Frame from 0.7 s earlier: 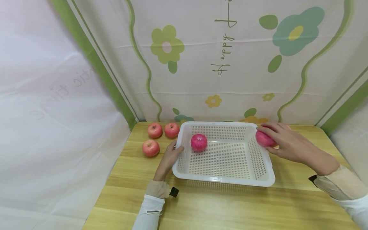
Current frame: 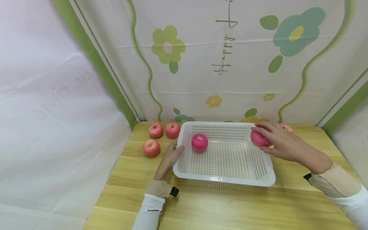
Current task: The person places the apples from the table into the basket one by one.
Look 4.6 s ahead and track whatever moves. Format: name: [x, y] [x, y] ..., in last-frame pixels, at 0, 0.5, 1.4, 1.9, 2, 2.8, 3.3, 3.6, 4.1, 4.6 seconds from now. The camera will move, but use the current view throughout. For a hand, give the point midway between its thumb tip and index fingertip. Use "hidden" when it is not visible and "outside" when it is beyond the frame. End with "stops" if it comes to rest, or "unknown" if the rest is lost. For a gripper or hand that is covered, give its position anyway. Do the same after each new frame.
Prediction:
deep pink apple: [260, 137] [255, 139] [247, 141] [244, 144] [244, 144] [238, 147] [232, 148] [229, 148] [225, 148] [221, 148]
right hand: [258, 139] [253, 142] [245, 144] [242, 147] [241, 148] [235, 150] [229, 151] [226, 151] [221, 151] [217, 152]

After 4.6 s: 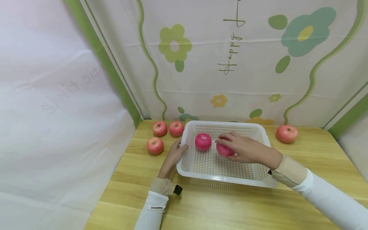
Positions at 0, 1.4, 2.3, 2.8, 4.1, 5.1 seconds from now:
deep pink apple: [225, 148] [215, 150] [208, 152] [205, 156] [201, 163] [201, 162]
right hand: [222, 152] [211, 154] [204, 157] [201, 161] [197, 168] [197, 167]

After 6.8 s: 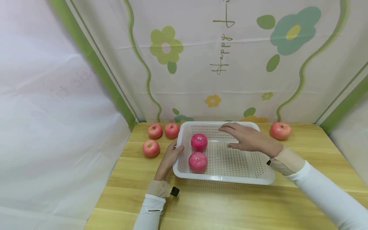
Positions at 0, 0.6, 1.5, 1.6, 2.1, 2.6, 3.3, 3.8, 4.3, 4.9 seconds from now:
right hand: [224, 140] [247, 129] [269, 122] [270, 122] [274, 123] [277, 124] [277, 127] stops

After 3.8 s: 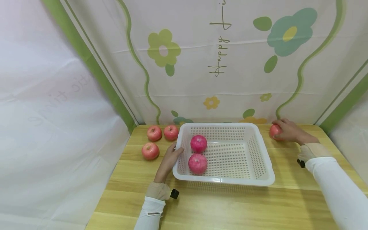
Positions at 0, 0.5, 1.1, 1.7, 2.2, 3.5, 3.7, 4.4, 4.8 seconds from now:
light red apple: [278, 132] [279, 131] [279, 132] [278, 132] [278, 133] [272, 127] [268, 127] [258, 126] [255, 127]
right hand: [275, 130] [275, 130] [274, 130] [274, 132] [274, 132] [267, 128] [263, 127] [255, 128] [252, 128]

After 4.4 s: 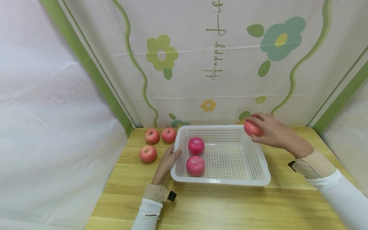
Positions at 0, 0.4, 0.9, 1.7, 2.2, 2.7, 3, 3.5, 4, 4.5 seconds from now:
light red apple: [254, 127] [250, 128] [246, 129] [239, 131] [235, 132] [232, 132] [230, 133] [226, 134] [221, 135] [219, 137]
right hand: [251, 129] [247, 129] [243, 131] [235, 132] [233, 134] [229, 135] [227, 135] [223, 136] [218, 138] [216, 139]

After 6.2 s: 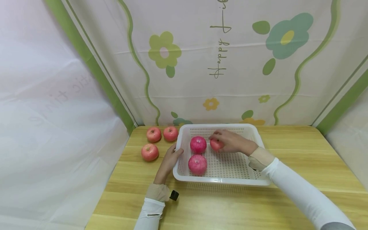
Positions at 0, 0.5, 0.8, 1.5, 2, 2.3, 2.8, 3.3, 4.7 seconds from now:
right hand: [214, 146] [213, 149] [213, 148] [213, 148] [214, 146] [218, 143] [232, 137] [252, 136] [261, 147]

